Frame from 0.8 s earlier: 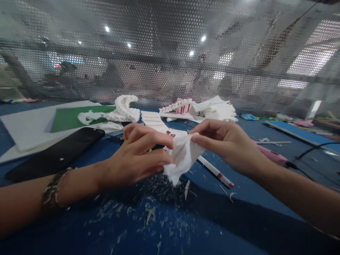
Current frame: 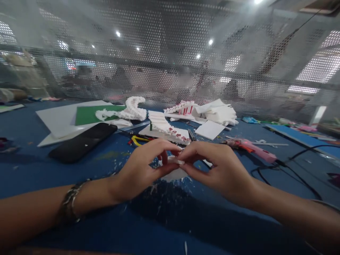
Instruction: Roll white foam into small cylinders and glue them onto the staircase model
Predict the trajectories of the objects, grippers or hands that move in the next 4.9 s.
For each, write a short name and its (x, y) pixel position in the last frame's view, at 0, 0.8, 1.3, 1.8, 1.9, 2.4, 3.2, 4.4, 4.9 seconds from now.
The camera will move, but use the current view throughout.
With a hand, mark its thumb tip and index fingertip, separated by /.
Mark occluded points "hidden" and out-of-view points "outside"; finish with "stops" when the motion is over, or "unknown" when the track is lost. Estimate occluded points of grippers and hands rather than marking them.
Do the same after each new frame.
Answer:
thin white tissue-like sheet: (175, 171) (182, 214) (172, 225) (173, 221) (174, 220) (172, 215) (175, 199) (177, 200) (170, 219)
left hand: (179, 162)/(182, 155) (188, 186)/(186, 182) (185, 195)/(182, 191) (184, 193)/(181, 188) (184, 194)/(180, 188) (183, 193)/(179, 191) (180, 187)/(182, 180) (185, 188)/(180, 184) (185, 193)/(175, 185)
right hand: (182, 164)/(179, 163) (195, 199)/(188, 193) (193, 207)/(185, 198) (186, 200)/(188, 199) (186, 199)/(190, 197) (184, 199)/(184, 189) (183, 184)/(189, 184) (188, 193)/(190, 187) (195, 195)/(185, 198)

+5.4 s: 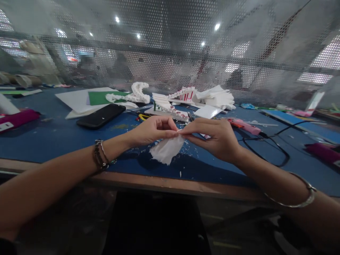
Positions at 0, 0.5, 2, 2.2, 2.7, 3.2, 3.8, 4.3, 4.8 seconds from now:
thin white tissue-like sheet: (168, 149) (167, 150) (167, 151) (167, 151) (163, 155) (160, 158) (173, 140) (174, 142) (171, 147)
left hand: (179, 137)/(175, 134) (177, 137)/(174, 134) (177, 141)/(175, 135) (178, 140)/(174, 134) (176, 145)/(172, 138) (174, 151)/(172, 145) (180, 133)/(186, 136) (175, 140)/(175, 148) (178, 139)/(176, 145)
right hand: (185, 137)/(178, 138) (184, 138)/(181, 141) (180, 139)/(182, 138) (180, 141)/(185, 138) (179, 145)/(180, 138) (177, 148)/(178, 146) (184, 132)/(181, 131) (177, 145)/(174, 140) (178, 142)/(178, 131)

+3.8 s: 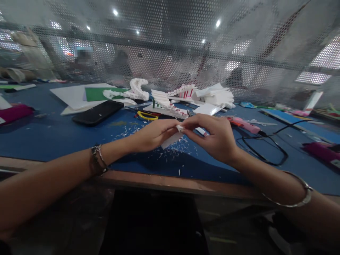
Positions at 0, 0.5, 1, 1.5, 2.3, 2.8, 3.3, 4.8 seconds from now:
thin white tissue-like sheet: (172, 138) (173, 140) (170, 144) (169, 135) (177, 116) (179, 141) (184, 136) (183, 136)
left hand: (179, 130)/(186, 134) (175, 137)/(174, 146) (178, 137)/(175, 143) (182, 141)/(182, 122) (166, 108)/(164, 105) (175, 149)/(175, 150) (176, 155)/(174, 154) (169, 154)/(176, 152)
right hand: (184, 130)/(181, 129) (177, 143)/(174, 138) (178, 140)/(177, 128) (175, 136)/(175, 126) (206, 114)/(200, 111) (181, 149)/(181, 150) (181, 156)/(180, 158) (185, 153)/(184, 155)

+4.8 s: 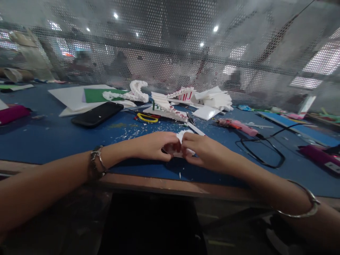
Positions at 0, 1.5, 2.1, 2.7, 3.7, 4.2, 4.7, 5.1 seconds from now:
left hand: (169, 156)/(176, 155) (173, 160)/(176, 163) (178, 162)/(175, 164) (177, 162)/(179, 161) (178, 160)/(172, 162) (177, 158)/(168, 158) (184, 166)/(183, 163) (190, 160)/(186, 159)
right hand: (185, 156)/(184, 158) (184, 162)/(182, 161) (188, 165)/(188, 169) (187, 161)/(187, 164) (189, 158)/(189, 164) (189, 159)/(188, 162) (191, 163)/(192, 167) (194, 154)/(192, 160)

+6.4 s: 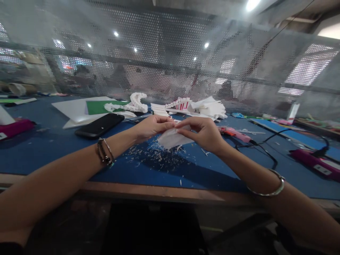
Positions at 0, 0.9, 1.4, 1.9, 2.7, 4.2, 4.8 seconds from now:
thin white tissue-like sheet: (174, 138) (175, 140) (175, 139) (177, 138) (178, 140) (178, 143) (177, 147)
left hand: (176, 125)/(176, 130) (177, 126)/(177, 132) (176, 125)/(174, 129) (177, 126)/(176, 127) (179, 130)/(173, 129) (183, 128)/(179, 127) (182, 128)/(177, 125)
right hand: (177, 131)/(174, 129) (178, 128)/(177, 130) (180, 128)/(179, 127) (179, 126)/(179, 125) (180, 125)/(179, 123) (180, 126)/(183, 123) (177, 128)/(178, 129)

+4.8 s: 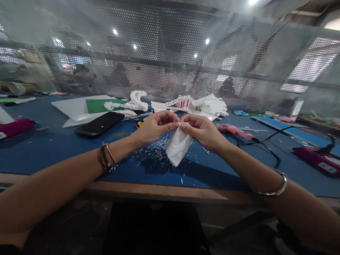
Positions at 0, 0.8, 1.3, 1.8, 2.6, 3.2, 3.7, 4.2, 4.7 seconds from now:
left hand: (183, 126)/(178, 123) (182, 127)/(182, 122) (181, 127)/(182, 117) (177, 124)/(178, 117) (183, 126)/(180, 125) (183, 127)/(179, 123) (183, 122)/(179, 124) (181, 121)/(180, 121) (183, 126)/(183, 123)
right hand: (178, 127)/(180, 127) (177, 129)/(185, 126) (184, 123)/(185, 121) (178, 127)/(180, 124) (182, 126)/(182, 125) (182, 127)/(182, 128) (180, 126)/(181, 123) (182, 125)/(178, 124) (181, 127)/(184, 127)

